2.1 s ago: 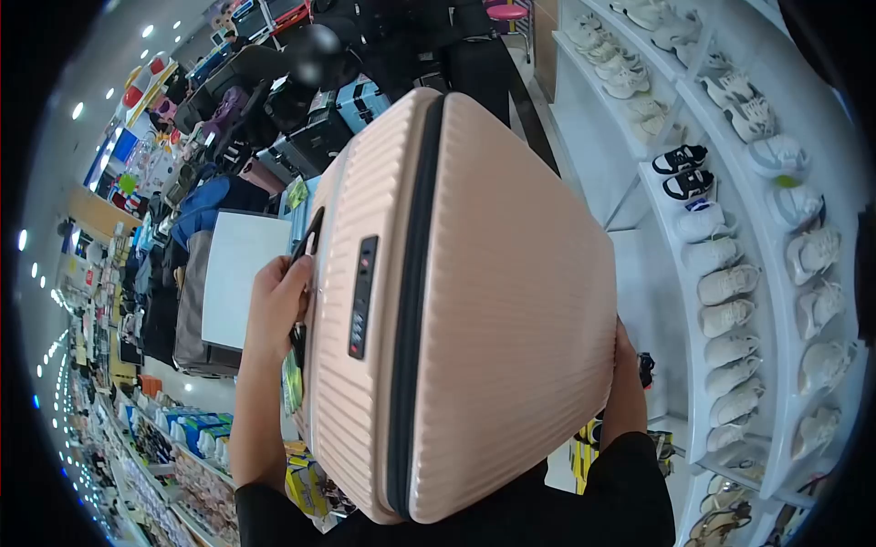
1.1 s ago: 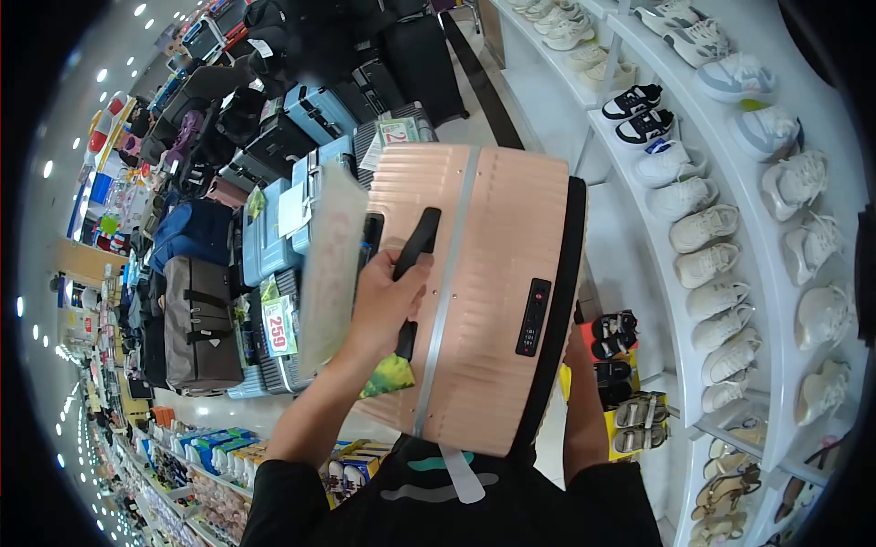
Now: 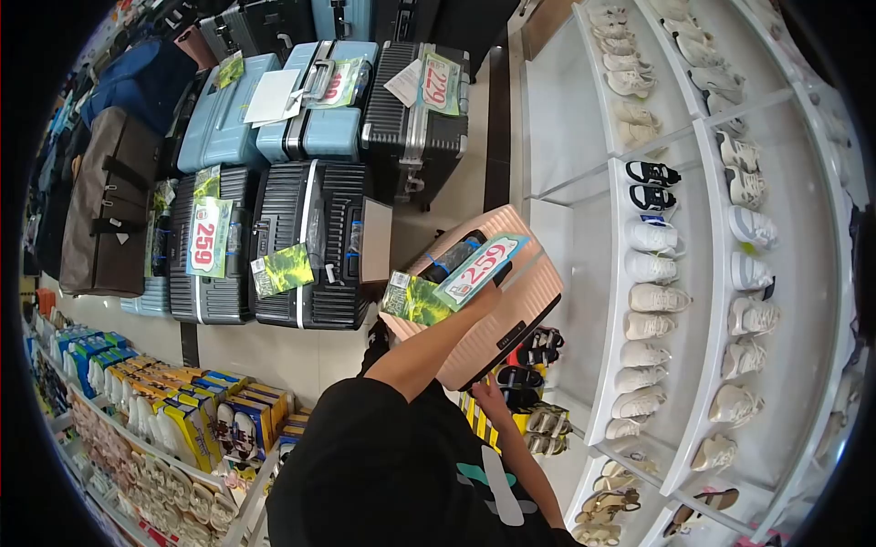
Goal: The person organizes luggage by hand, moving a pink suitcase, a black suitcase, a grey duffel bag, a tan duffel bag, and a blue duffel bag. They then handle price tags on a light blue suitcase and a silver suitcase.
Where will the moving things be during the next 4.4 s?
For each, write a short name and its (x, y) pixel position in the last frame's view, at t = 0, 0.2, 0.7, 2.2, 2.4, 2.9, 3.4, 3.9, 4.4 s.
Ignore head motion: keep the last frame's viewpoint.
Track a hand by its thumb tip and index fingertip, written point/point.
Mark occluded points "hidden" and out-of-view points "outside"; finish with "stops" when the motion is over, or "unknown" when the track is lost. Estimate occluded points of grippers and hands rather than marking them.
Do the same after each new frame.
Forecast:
pink suitcase: (476, 294) (471, 292) (480, 277) (445, 294) (445, 294) (453, 277) (445, 259) (448, 247) (447, 241)
left hand: (494, 285)/(487, 267) (494, 281)/(489, 260) (496, 265)/(499, 249) (437, 334)/(426, 302) (432, 353)/(415, 312) (428, 327)/(421, 279) (413, 302)/(409, 253) (425, 301)/(418, 256) (446, 321)/(433, 282)
right hand: (475, 383)/(487, 369) (475, 383)/(487, 371) (500, 380)/(502, 370) (505, 346)/(530, 331) (495, 358)/(515, 337) (490, 353)/(508, 339) (484, 333)/(498, 315) (497, 266)/(501, 264) (494, 253)/(492, 253)

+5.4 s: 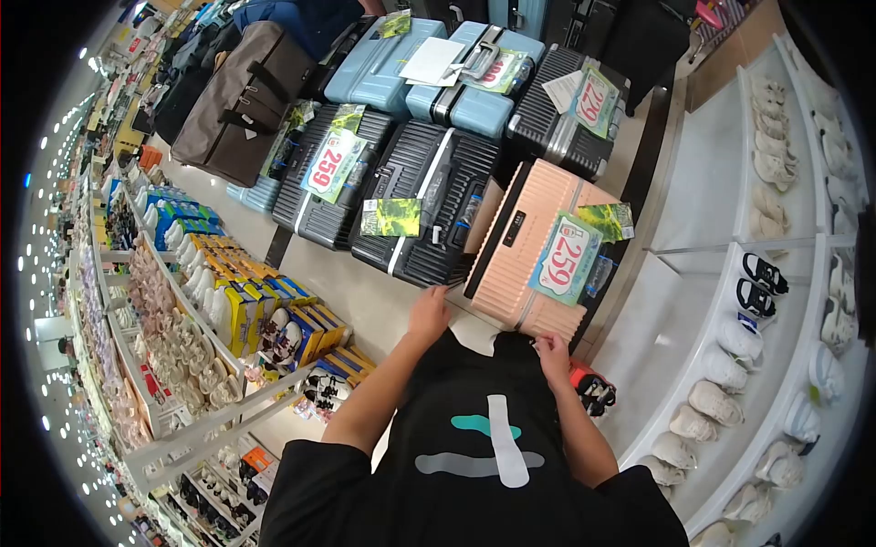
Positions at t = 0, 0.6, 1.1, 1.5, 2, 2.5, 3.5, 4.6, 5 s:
259 price card: (483, 216) (481, 220) (480, 223) (484, 229) (491, 237) (474, 211) (440, 205) (437, 194) (433, 190)
left hand: (445, 305)/(446, 287) (396, 295)/(392, 258) (393, 299)/(389, 257) (393, 299)/(391, 255) (391, 294)/(390, 255) (389, 293)/(391, 256) (405, 261)/(397, 242) (401, 213)/(399, 220) (398, 204)/(398, 208)
right hand: (541, 336)/(540, 333) (458, 273)/(463, 273) (469, 245)/(468, 252) (477, 261)/(489, 263) (482, 273)/(483, 269) (435, 255)/(454, 242) (455, 226)/(462, 207) (466, 219)/(465, 221) (456, 214)/(459, 213)

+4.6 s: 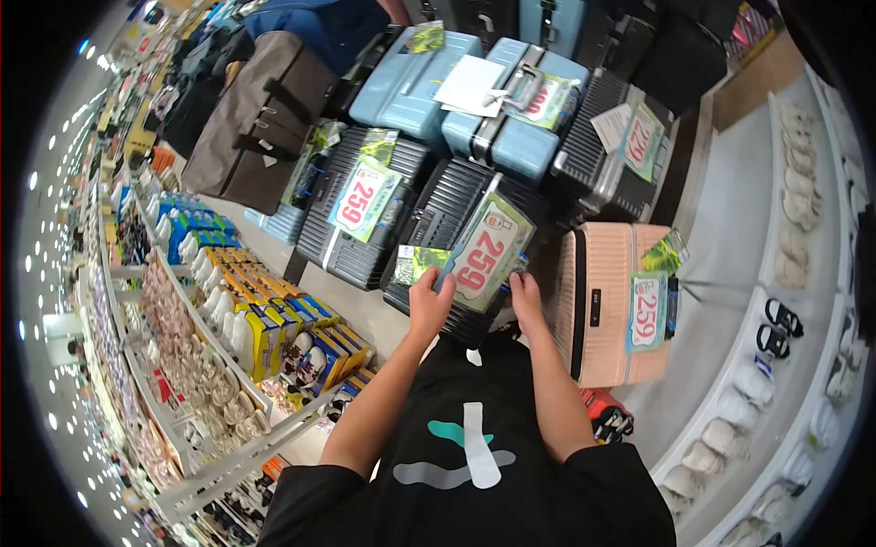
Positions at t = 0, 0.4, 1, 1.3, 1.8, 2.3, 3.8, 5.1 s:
pink suitcase: (613, 304) (613, 304) (613, 304) (613, 304) (613, 304) (612, 303) (567, 322) (501, 302)
black ribbed suitcase: (465, 249) (454, 251) (455, 253) (448, 259) (454, 253) stops
left hand: (450, 276)/(446, 280) (442, 257)/(441, 260) (419, 305)/(417, 300) (388, 307)/(376, 292) (394, 317)/(384, 292) (414, 337)/(401, 314) (420, 349)/(425, 317) (327, 275)/(324, 248)
right hand: (513, 274)/(510, 273) (504, 272)/(506, 267) (507, 275)/(510, 272) (510, 277)/(512, 277) (501, 284)/(513, 279) (596, 342)/(633, 341) (505, 345)/(553, 342) (322, 313)/(331, 298)

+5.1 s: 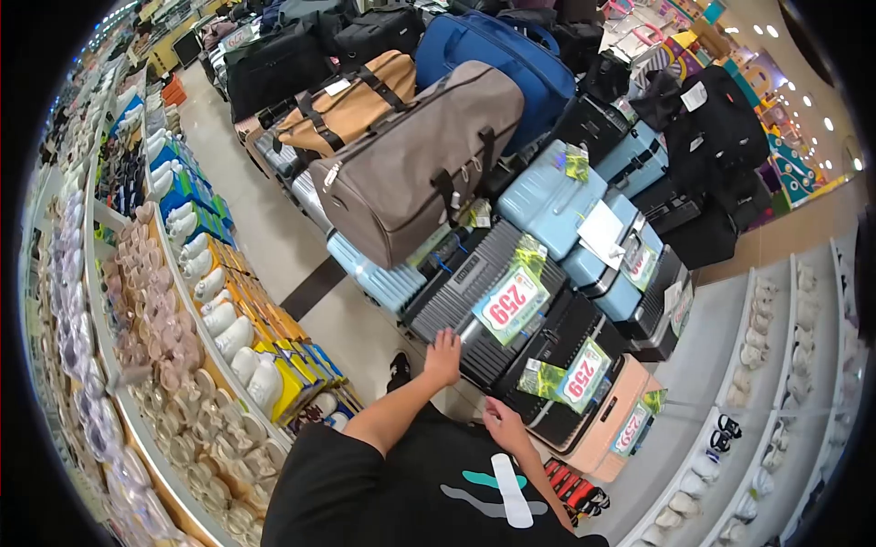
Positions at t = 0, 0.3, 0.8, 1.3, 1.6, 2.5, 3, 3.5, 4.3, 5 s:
grey duffel bag: (415, 161) (415, 161) (417, 157) (435, 157) (481, 177) (659, 409) (644, 404) (640, 393) (650, 395) (650, 395)
tan duffel bag: (345, 104) (345, 104) (345, 104) (345, 104) (345, 104) (345, 104) (345, 104) (345, 104) (353, 83) (499, 201)
left hand: (454, 365)/(454, 336) (428, 323)/(429, 315) (312, 182)/(325, 197) (330, 190)/(347, 196) (364, 225)/(383, 235) (414, 336)/(413, 334) (397, 316)/(397, 317) (318, 168)/(310, 159) (314, 83)/(316, 80) (463, 251)/(465, 219)
right hand: (490, 414)/(494, 399) (481, 392)/(484, 383) (420, 114)/(434, 141) (423, 120)/(428, 139) (516, 141)/(523, 172) (696, 434)/(691, 443) (685, 437)/(683, 439) (661, 444)/(673, 445) (412, 245)/(415, 245) (558, 285)/(523, 266)

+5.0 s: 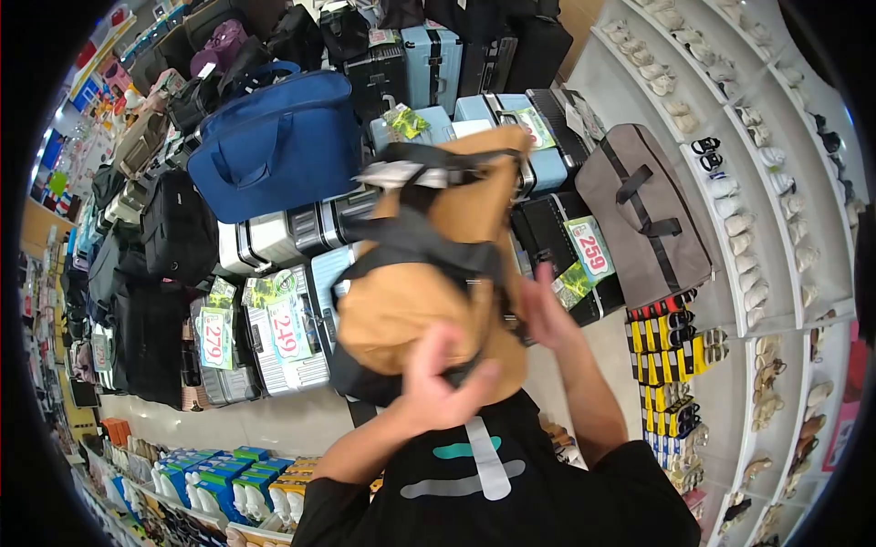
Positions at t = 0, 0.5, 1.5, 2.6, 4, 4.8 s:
tan duffel bag: (435, 267) (574, 249) (569, 247) (571, 254) stops
blue duffel bag: (278, 146) (278, 146) (278, 146) (276, 161) (532, 95) (536, 96)
left hand: (494, 366)/(464, 346) (637, 324)/(632, 314) (423, 334)/(417, 330) (351, 346)/(322, 336) (385, 417)/(372, 418) (414, 454)/(403, 456)
right hand: (542, 264)/(495, 271) (609, 258)/(603, 252) (613, 271)/(622, 257) (307, 151)/(306, 134) (591, 63)/(594, 56) (613, 81)/(611, 72)

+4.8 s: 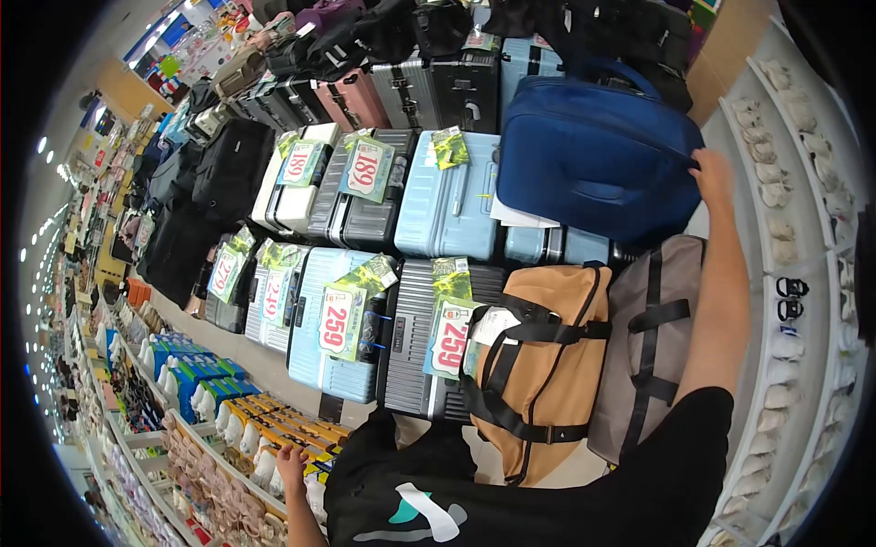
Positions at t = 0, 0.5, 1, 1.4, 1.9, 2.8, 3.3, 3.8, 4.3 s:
black duffel bag: (233, 168) (233, 168) (233, 168) (233, 168) (233, 168) (233, 168) (233, 168) (237, 172) (184, 182)
left hand: (297, 447)/(292, 443) (304, 427)/(302, 424) (308, 402)/(309, 397) (293, 370)/(296, 366) (285, 382)/(288, 379) (241, 365)/(242, 363) (188, 230)/(188, 230) (212, 185)/(213, 191) (154, 164)/(160, 165)
right hand: (694, 172)/(695, 158) (705, 186)/(695, 167) (461, 285)/(457, 265) (380, 407)/(401, 391) (385, 406)/(408, 390) (342, 388)/(355, 376) (262, 367)/(273, 361) (259, 411)/(266, 412) (254, 387)/(261, 388)

